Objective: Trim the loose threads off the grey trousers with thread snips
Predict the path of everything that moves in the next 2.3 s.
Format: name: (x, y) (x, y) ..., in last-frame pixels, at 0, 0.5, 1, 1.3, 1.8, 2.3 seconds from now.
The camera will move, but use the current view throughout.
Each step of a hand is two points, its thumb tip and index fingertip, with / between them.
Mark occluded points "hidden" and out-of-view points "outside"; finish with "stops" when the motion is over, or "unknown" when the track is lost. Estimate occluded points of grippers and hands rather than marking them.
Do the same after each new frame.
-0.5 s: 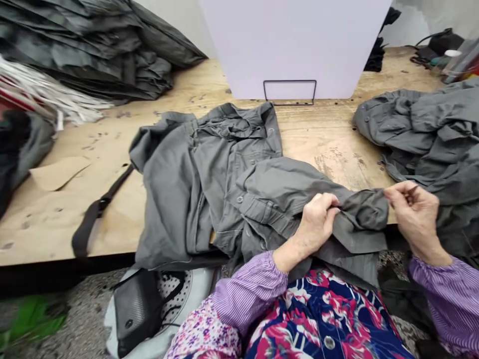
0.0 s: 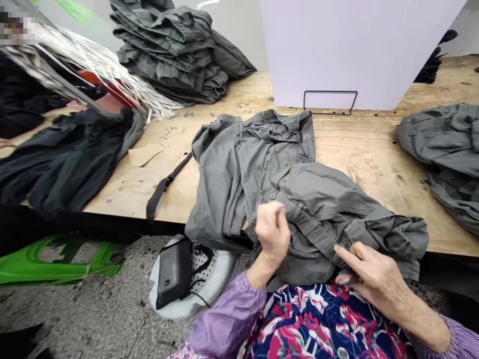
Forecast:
grey trousers: (329, 219) (327, 220) (318, 230) (310, 228) (306, 232) (307, 236)
thread snips: (389, 206) (328, 198) (278, 191) (266, 188) (269, 189) (271, 190)
left hand: (280, 212)/(284, 207) (252, 187)/(255, 192) (266, 195)/(261, 194) (261, 194)/(258, 191) (262, 197)/(260, 194) (266, 197)/(266, 195)
right hand: (344, 274)/(334, 252) (346, 255)/(336, 247) (281, 196)/(283, 192) (272, 193)/(277, 192) (273, 194)/(280, 194) (276, 194)/(281, 193)

